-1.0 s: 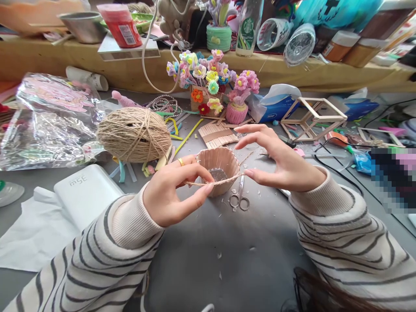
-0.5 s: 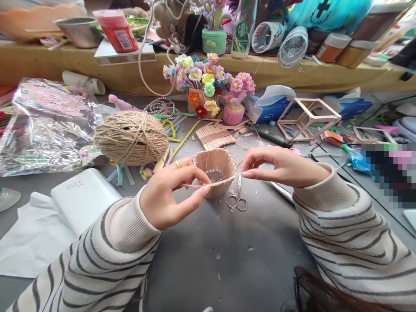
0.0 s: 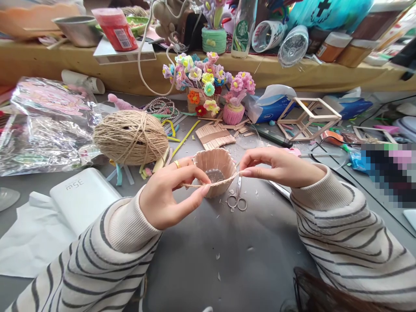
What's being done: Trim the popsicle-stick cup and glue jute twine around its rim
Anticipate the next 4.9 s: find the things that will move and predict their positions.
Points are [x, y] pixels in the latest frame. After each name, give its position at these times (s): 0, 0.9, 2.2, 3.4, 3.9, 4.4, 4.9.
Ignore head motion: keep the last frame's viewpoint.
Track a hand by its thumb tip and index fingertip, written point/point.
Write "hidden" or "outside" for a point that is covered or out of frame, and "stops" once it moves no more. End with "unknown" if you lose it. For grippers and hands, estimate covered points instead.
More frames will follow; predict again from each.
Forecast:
popsicle-stick cup: [215, 172] [215, 172] [215, 172] [216, 168] [213, 159] [217, 165] [215, 165]
jute twine strand: [211, 185] [211, 184] [209, 184] [215, 168] [210, 143] [215, 163] [216, 176]
left hand: [205, 186]/[207, 187] [206, 187]/[206, 188] [204, 185]/[207, 188] [206, 167]/[204, 168] [207, 140]/[203, 146] [209, 163]/[207, 164] [208, 178]/[212, 178]
right hand: [240, 176]/[242, 177] [238, 176]/[245, 177] [238, 175]/[244, 177] [234, 168]/[239, 169] [233, 155]/[237, 146] [225, 172]/[227, 141] [226, 175]/[224, 161]

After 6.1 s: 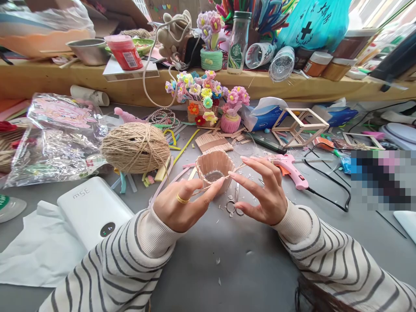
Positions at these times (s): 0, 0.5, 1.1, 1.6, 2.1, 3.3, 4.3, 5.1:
popsicle-stick cup: [215, 171] [215, 170] [215, 171] [215, 171] [215, 172] [216, 173] [219, 169] [217, 182]
jute twine strand: [209, 185] [209, 185] [209, 185] [209, 184] [216, 181] [213, 176] [206, 171] [204, 180]
left hand: [204, 190]/[221, 185] [204, 190]/[221, 185] [200, 191]/[218, 185] [201, 192]/[218, 186] [201, 190]/[213, 184] [205, 175]/[209, 172] [202, 174]/[205, 159] [183, 182]/[207, 186]
right hand: [233, 207]/[229, 176] [233, 207]/[231, 173] [234, 206]/[232, 172] [232, 208]/[230, 175] [232, 207]/[230, 174] [206, 189]/[229, 143] [213, 175]/[231, 133] [217, 192]/[224, 132]

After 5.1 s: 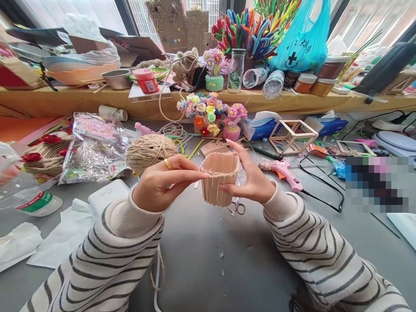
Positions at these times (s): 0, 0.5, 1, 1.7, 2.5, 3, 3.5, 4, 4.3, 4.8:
jute twine strand: [209, 176] [209, 177] [211, 174] [224, 169] [222, 171] [221, 171] [221, 171] [220, 172] stops
left hand: [194, 177]/[211, 180] [192, 177]/[212, 180] [194, 177]/[210, 175] [218, 177]/[222, 171] [214, 175]/[219, 173] [213, 172]/[218, 171] [214, 171]/[219, 171] [220, 172]/[218, 172] stops
right hand: [219, 188]/[225, 141] [221, 192]/[224, 142] [221, 192]/[223, 144] [211, 183]/[225, 149] [209, 182]/[225, 149] [209, 183]/[225, 149] [210, 184]/[225, 149] [221, 175]/[221, 159] [224, 170]/[223, 171] [222, 177]/[223, 179]

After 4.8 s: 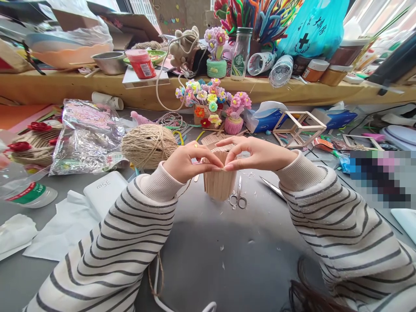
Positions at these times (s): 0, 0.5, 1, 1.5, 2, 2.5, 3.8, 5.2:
popsicle-stick cup: [220, 177] [221, 176] [221, 176] [224, 175] stops
jute twine strand: [223, 168] [210, 172] [207, 165] [219, 164] [220, 161] [219, 160] [219, 150] [221, 157]
left hand: [222, 169]/[220, 168] [213, 175]/[209, 154] [207, 169]/[206, 167] [215, 165]/[218, 163] [215, 165]/[221, 160] [218, 165]/[219, 162] [219, 159]/[217, 153] [221, 161]/[219, 157]
right hand: [224, 171]/[225, 173] [230, 170]/[231, 172] [233, 173]/[233, 173] [239, 170]/[238, 171] [241, 167]/[240, 168] [240, 167]/[240, 168] [240, 153]/[239, 155] [242, 161]/[240, 163]

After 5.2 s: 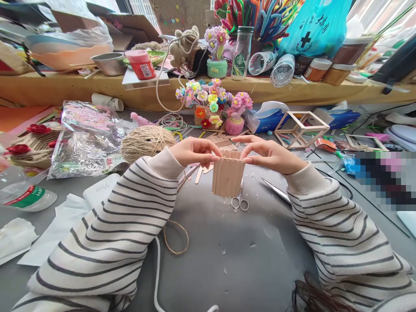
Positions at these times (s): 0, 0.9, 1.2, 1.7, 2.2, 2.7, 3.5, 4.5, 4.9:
popsicle-stick cup: [228, 175] [228, 175] [228, 175] [226, 175] [220, 175] [219, 170] [203, 197] [219, 166] [221, 162]
jute twine strand: [222, 159] [221, 160] [220, 161] [217, 164] [204, 167] [200, 161] [170, 166] [208, 163] [208, 153]
left hand: [223, 163]/[221, 158] [221, 167]/[220, 162] [221, 166]/[220, 164] [215, 167]/[214, 166] [204, 166]/[204, 169] [198, 160]/[198, 163] [164, 159]/[161, 166] [207, 164]/[209, 165] [208, 156]/[208, 157]
right hand: [244, 162]/[242, 164] [244, 163]/[241, 165] [243, 163]/[241, 165] [245, 159]/[236, 166] [252, 150]/[244, 147] [225, 189]/[227, 166] [235, 187]/[237, 181] [282, 133]/[290, 112] [249, 155]/[250, 149]

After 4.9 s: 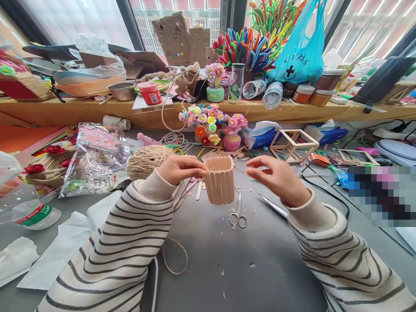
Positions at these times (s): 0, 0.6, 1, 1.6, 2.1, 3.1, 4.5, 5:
popsicle-stick cup: [219, 180] [224, 187] [227, 201] [226, 203] [226, 206] [217, 190] [223, 212] [220, 212]
jute twine strand: [207, 172] [209, 172] [216, 177] [216, 175] [209, 222] [185, 299] stops
left hand: [207, 174]/[207, 175] [212, 176]/[209, 175] [218, 181]/[216, 179] [217, 176]/[216, 175] [207, 190]/[210, 176] [232, 208]/[202, 181] [226, 241]/[231, 187] [223, 229]/[228, 191]
right hand: [244, 173]/[246, 167] [226, 193]/[225, 177] [230, 202]/[227, 189] [230, 206]/[227, 189] [229, 212]/[227, 189] [216, 231]/[224, 182] [235, 238]/[225, 194] [249, 206]/[237, 195]

